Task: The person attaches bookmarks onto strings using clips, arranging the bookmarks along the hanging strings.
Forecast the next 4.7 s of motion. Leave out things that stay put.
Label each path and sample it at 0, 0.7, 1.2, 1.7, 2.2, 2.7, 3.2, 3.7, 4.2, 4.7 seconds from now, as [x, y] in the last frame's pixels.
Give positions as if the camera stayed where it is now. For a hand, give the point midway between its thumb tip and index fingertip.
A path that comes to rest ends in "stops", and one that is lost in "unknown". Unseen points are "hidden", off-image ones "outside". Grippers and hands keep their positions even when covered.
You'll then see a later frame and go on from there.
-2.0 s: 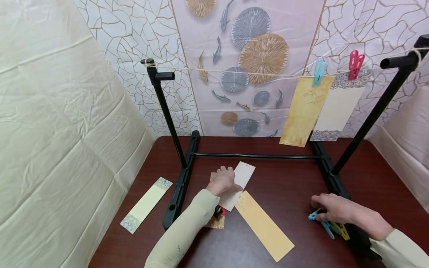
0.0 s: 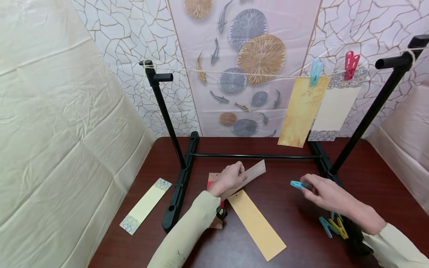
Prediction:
pale pink bookmark: [243, 179] [245, 170] [249, 160] [249, 149] [251, 141] [256, 127] [259, 121] [265, 117] [272, 114] [273, 113]
blue clothespin: [300, 185] [297, 176] [304, 160] [315, 146] [322, 134] [329, 114] [332, 97] [327, 80] [307, 67] [295, 71]
left hand: [248, 174] [248, 167] [248, 159] [247, 147] [248, 139] [251, 126] [254, 120] [260, 118] [267, 114] [269, 114]
right hand: [304, 188] [301, 180] [311, 164] [322, 149] [332, 138] [340, 119] [342, 96] [334, 81] [312, 67] [297, 65]

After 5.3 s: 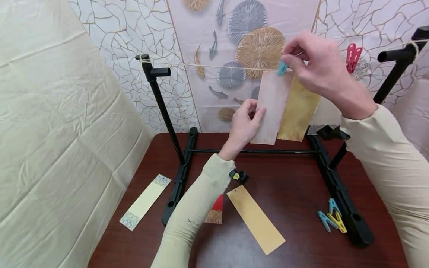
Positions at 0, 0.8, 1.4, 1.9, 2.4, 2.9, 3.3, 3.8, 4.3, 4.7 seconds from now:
left hand: [267, 108] [269, 110] [266, 118] [253, 129] [248, 140] [249, 153] [247, 165] [244, 177] [243, 186] [240, 189]
right hand: [288, 58] [281, 64] [291, 64] [308, 84] [319, 110] [315, 135] [310, 151] [305, 167] [304, 179] [309, 189]

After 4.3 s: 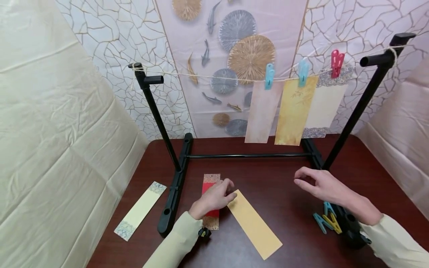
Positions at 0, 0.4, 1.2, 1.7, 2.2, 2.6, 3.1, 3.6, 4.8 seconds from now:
plain orange bookmark: [253, 223] [253, 223] [254, 225] [254, 225] [253, 227] [254, 224] [256, 220] [257, 218] [253, 197]
blue clothespin: [322, 223] [322, 223] [322, 223] [319, 221] [317, 217] [315, 211] [306, 201] [303, 196] [308, 179]
left hand: [238, 190] [235, 192] [237, 201] [236, 199] [238, 200] [240, 197] [243, 192] [244, 190] [241, 172]
right hand: [297, 181] [302, 190] [308, 209] [314, 218] [314, 217] [314, 209] [305, 200] [303, 196] [307, 177]

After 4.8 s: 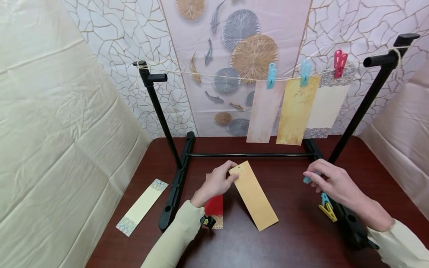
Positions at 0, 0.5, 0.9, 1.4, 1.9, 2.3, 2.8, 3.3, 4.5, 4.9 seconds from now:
plain orange bookmark: [253, 196] [247, 182] [241, 168] [240, 161] [238, 148] [238, 141] [235, 130] [238, 123] [238, 114] [237, 112]
blue clothespin: [309, 179] [314, 169] [314, 158] [306, 143] [301, 132] [291, 120] [276, 104] [267, 88] [246, 72] [242, 71]
left hand: [242, 171] [238, 164] [233, 154] [232, 148] [229, 134] [230, 126] [229, 112] [235, 98] [237, 87] [236, 86]
right hand: [308, 177] [305, 172] [306, 164] [307, 150] [301, 138] [291, 122] [279, 105] [270, 87] [247, 63] [246, 61]

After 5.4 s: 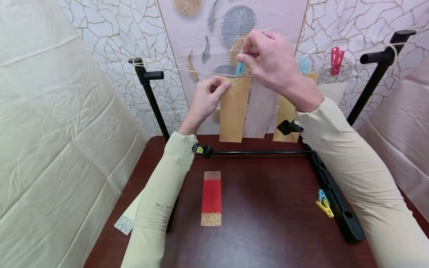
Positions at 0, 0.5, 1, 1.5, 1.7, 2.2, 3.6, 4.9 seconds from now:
blue clothespin: [241, 67] [238, 74] [236, 78] [235, 81] [234, 80] [236, 77] stops
left hand: [234, 85] [234, 85] [232, 87] [233, 91] [232, 92] [224, 94] [207, 122] [212, 157]
right hand: [246, 56] [242, 66] [240, 70] [240, 77] [238, 73] [263, 72] [288, 143] [306, 182]

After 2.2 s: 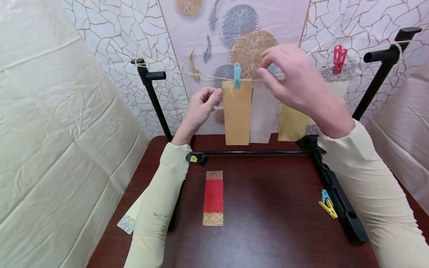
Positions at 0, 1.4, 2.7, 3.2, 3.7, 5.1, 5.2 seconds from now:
blue clothespin: [326, 197] [326, 197] [326, 197] hidden hidden [310, 199] [312, 199]
left hand: [226, 94] [209, 122] [214, 157] [216, 164] [216, 169] [214, 176] [214, 176]
right hand: [265, 72] [291, 143] [309, 182] [312, 194] [315, 197] stops

